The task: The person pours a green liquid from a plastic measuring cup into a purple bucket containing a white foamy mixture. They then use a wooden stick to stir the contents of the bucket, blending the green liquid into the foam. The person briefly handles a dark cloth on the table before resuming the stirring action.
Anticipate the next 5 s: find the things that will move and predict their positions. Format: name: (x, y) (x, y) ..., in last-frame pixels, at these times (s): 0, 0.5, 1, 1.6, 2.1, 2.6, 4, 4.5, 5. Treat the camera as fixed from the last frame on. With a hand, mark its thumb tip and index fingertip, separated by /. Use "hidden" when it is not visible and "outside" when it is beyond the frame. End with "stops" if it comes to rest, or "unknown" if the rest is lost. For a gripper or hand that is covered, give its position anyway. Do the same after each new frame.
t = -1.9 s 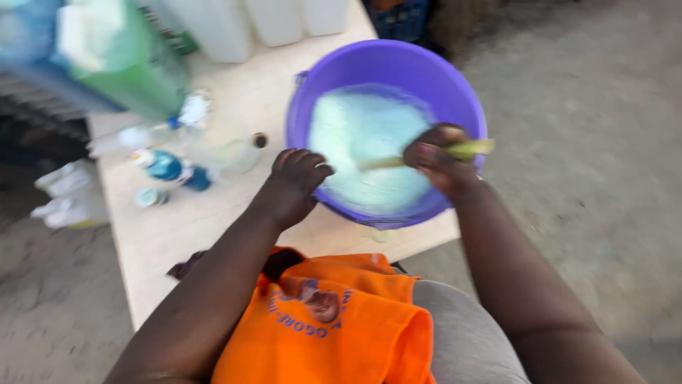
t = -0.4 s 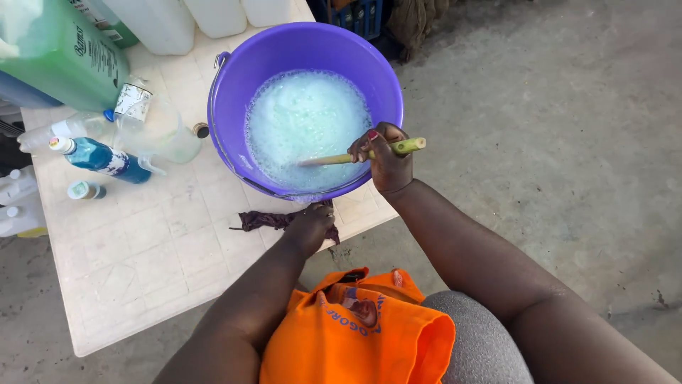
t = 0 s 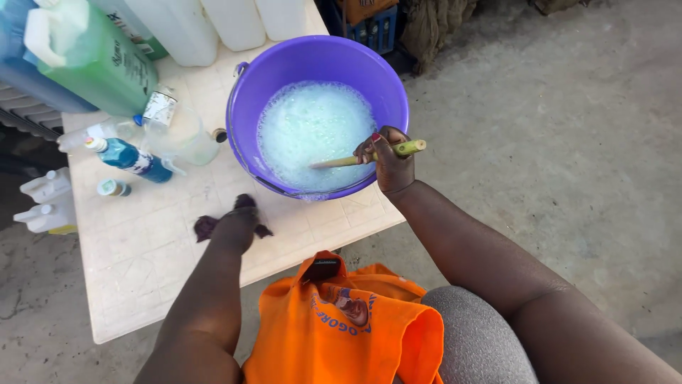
wooden stirring stick: (368, 157) (366, 158) (362, 159) (323, 169) (369, 94) (376, 145) (333, 124) (385, 98) (374, 146)
dark purple cloth: (227, 222) (282, 210) (281, 215) (215, 213) (161, 211) stops
left hand: (255, 217)/(259, 225) (267, 223)/(265, 218) (256, 216)/(253, 211) (240, 132)/(218, 113) (241, 135)/(231, 111) (238, 125)/(230, 111) stops
right hand: (371, 133)/(371, 151) (369, 135)/(367, 152) (368, 132)/(366, 149) (318, 155)/(320, 173) (367, 77)/(370, 87) (373, 133)/(380, 142) (334, 118)/(343, 120) (389, 76)/(394, 89) (364, 142)/(373, 145)

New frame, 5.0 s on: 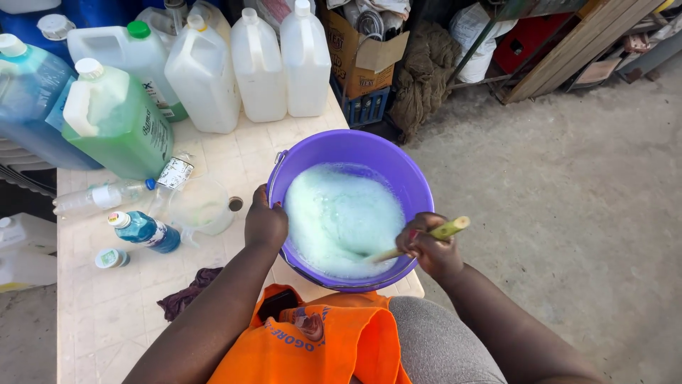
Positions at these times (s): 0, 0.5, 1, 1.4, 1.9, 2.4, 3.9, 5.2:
wooden stirring stick: (419, 242) (375, 218) (396, 209) (366, 209) (413, 201) (435, 227) (374, 232) (353, 210)
right hand: (408, 237)/(417, 241) (375, 209)/(382, 217) (391, 192)/(401, 205) (366, 200)/(375, 209) (412, 187)/(413, 197) (430, 212)/(437, 219) (370, 226)/(378, 237) (330, 203)/(341, 212)

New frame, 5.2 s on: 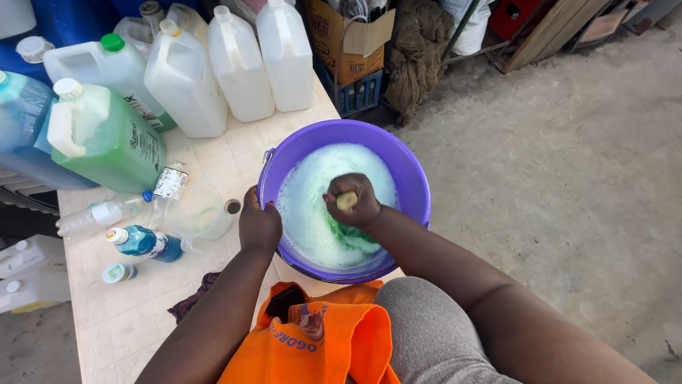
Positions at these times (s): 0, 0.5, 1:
wooden stirring stick: (346, 202) (396, 232) (375, 189)
right hand: (322, 197)/(334, 205) (389, 222)/(397, 243) (374, 165)/(381, 188)

